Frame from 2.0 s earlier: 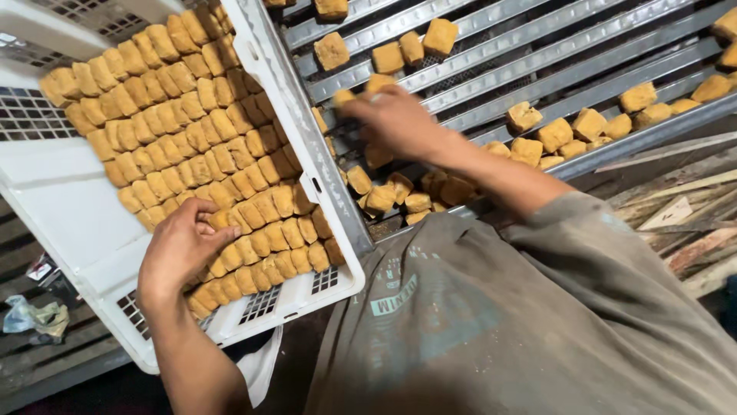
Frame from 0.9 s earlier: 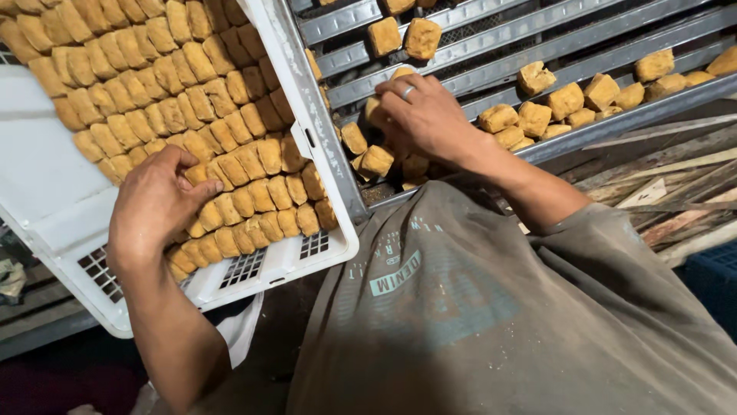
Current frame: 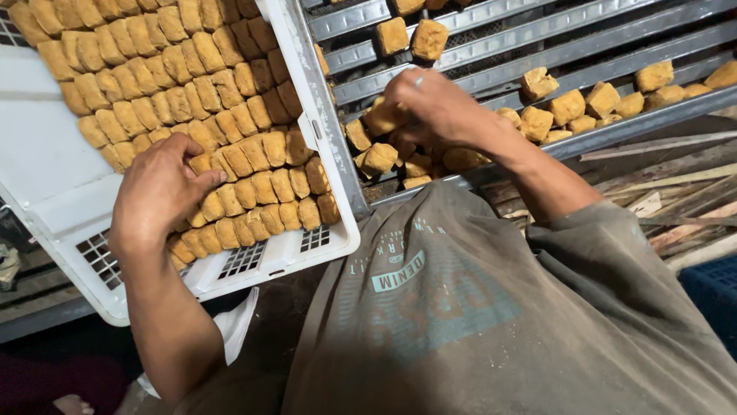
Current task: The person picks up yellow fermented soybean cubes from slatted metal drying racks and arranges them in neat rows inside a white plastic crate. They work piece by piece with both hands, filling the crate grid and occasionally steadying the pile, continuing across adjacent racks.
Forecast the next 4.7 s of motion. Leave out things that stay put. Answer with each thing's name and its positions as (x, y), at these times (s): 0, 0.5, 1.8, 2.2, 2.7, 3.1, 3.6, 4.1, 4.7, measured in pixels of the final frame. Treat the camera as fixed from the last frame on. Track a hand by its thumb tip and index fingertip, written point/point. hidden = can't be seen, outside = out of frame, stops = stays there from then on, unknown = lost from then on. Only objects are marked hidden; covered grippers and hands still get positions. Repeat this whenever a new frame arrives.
stack of yellow soybean cubes: (386, 115) (398, 81) outside outside outside outside outside (148, 76) (69, 124)
left hand: (221, 178)/(195, 156) (221, 175)/(196, 153) (221, 172)/(196, 151) (223, 171)/(197, 150) (226, 171)/(198, 149) (226, 175)/(198, 146) (208, 163)/(188, 147) (205, 153)/(198, 135) (222, 145)/(216, 142)
right hand: (395, 128)/(386, 104) (396, 91)/(400, 77) outside (429, 6)/outside (402, 31)/outside (389, 21)/outside outside (177, 98)/(155, 46) (120, 131)/(92, 111)

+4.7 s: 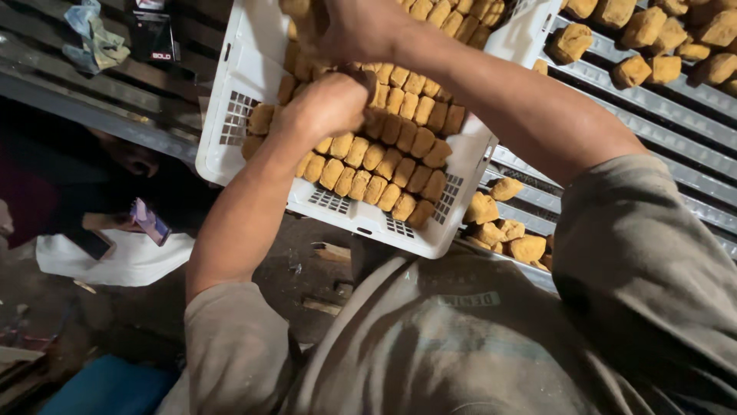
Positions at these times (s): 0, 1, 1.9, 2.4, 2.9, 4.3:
stack of yellow soybean cubes: (302, 17) (288, 93) (282, 98) (303, 93) stops
stack of yellow soybean cubes: hidden hidden hidden hidden (607, 79) (555, 178)
left hand: (356, 113)/(352, 108) (404, 158)/(393, 161) (383, 181)/(361, 156) (419, 168)/(422, 131) (410, 168)/(414, 137) (401, 156)/(409, 127)
right hand: (314, 49)/(310, 21) (333, 115)/(272, 84) (288, 117)/(291, 103) unknown

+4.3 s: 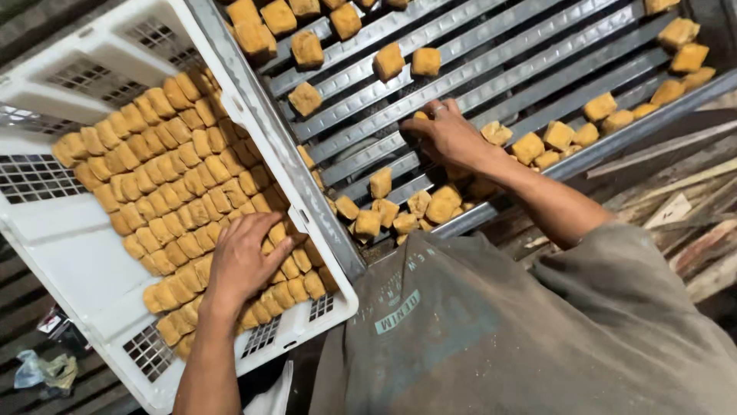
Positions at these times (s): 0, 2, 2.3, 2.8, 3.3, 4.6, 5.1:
stack of yellow soybean cubes: (421, 122) outside outside outside (196, 208) hidden hidden
left hand: (289, 242)/(276, 215) (292, 238)/(279, 214) (293, 238)/(279, 212) (258, 225)/(240, 201) (168, 211)/(159, 191) (239, 226)/(227, 204) (233, 224)/(211, 202)
right hand: (429, 141)/(406, 123) outside outside (322, 3)/outside (255, 218)/(215, 201) unknown

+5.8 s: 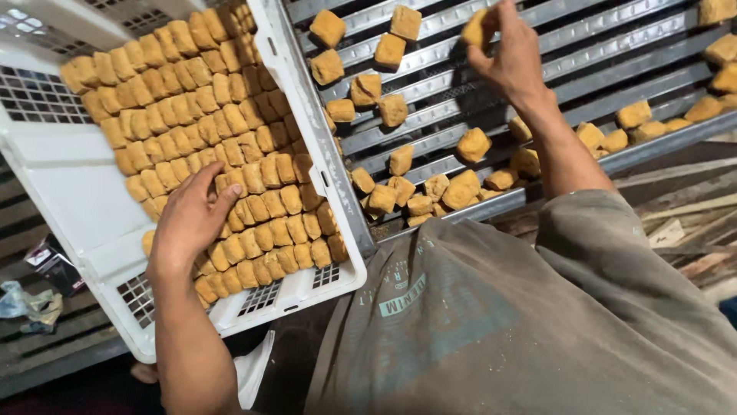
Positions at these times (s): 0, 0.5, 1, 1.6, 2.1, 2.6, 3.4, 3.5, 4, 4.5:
stack of yellow soybean cubes: (478, 29) (409, 23) (391, 51) (397, 113) (398, 48) (361, 65) (327, 29) (333, 4) (235, 78) (149, 187)
left hand: (239, 188)/(219, 163) (238, 186)/(221, 163) (239, 186)/(222, 163) (239, 186)/(222, 162) (240, 184)/(222, 161) (241, 183)/(222, 160) (203, 176)/(168, 151) (198, 177)/(164, 152) (132, 169)/(111, 158) (116, 175)/(93, 179)
right hand: (473, 47)/(489, 24) (409, 42)/(411, 6) (395, 64)/(393, 27) (399, 128)/(398, 113) (387, 87)/(398, 25) (363, 93)/(349, 37) (336, 72)/outside (339, 57)/outside (253, 121)/outside (175, 189)/(115, 169)

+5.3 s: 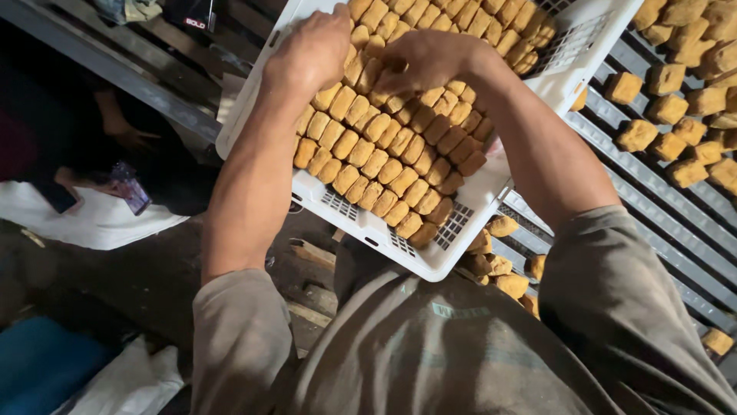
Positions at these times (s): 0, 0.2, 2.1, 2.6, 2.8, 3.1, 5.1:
stack of yellow soybean cubes: (368, 71) (369, 76) (398, 118) (398, 118) (398, 118) (398, 118) hidden
stack of yellow soybean cubes: hidden hidden hidden (575, 211) (592, 209) (549, 201) hidden
left hand: (339, 56)/(335, 19) (342, 71)/(336, 23) (363, 106)/(379, 84) (352, 107)/(348, 83) (360, 101)/(362, 75) (366, 78)/(360, 48) (349, 57)/(348, 32)
right hand: (377, 88)/(369, 65) (379, 97)/(374, 86) unknown

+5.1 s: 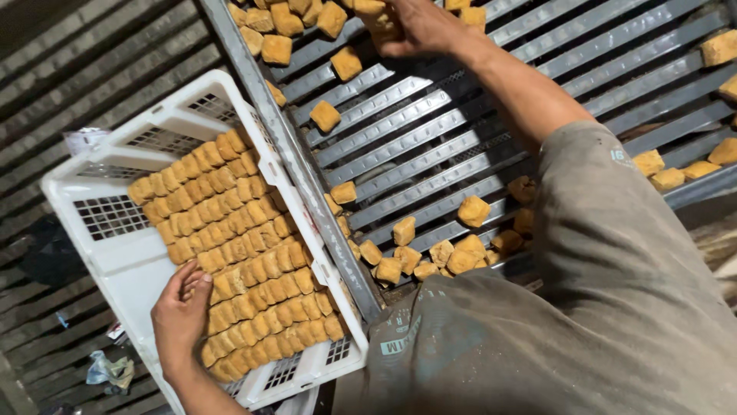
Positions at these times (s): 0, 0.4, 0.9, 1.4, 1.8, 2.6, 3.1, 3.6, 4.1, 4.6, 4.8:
stack of yellow soybean cubes: hidden (360, 9) (174, 185) (273, 218) (256, 212) hidden hidden hidden hidden hidden hidden
yellow soybean cube: hidden outside outside outside outside outside outside (435, 106) hidden hidden hidden
handful of yellow soybean cubes: hidden hidden hidden hidden hidden hidden hidden outside (383, 61) (353, 152) (339, 160)
left hand: (206, 277)/(194, 263) (208, 271)/(194, 255) (193, 233)/(181, 217) (242, 235)/(217, 211) (250, 232)/(239, 207) (243, 235)/(241, 221) (241, 245)/(204, 219) (233, 247)/(199, 221) (223, 213)/(186, 190) (260, 160)/(230, 137) (253, 200)/(227, 175)

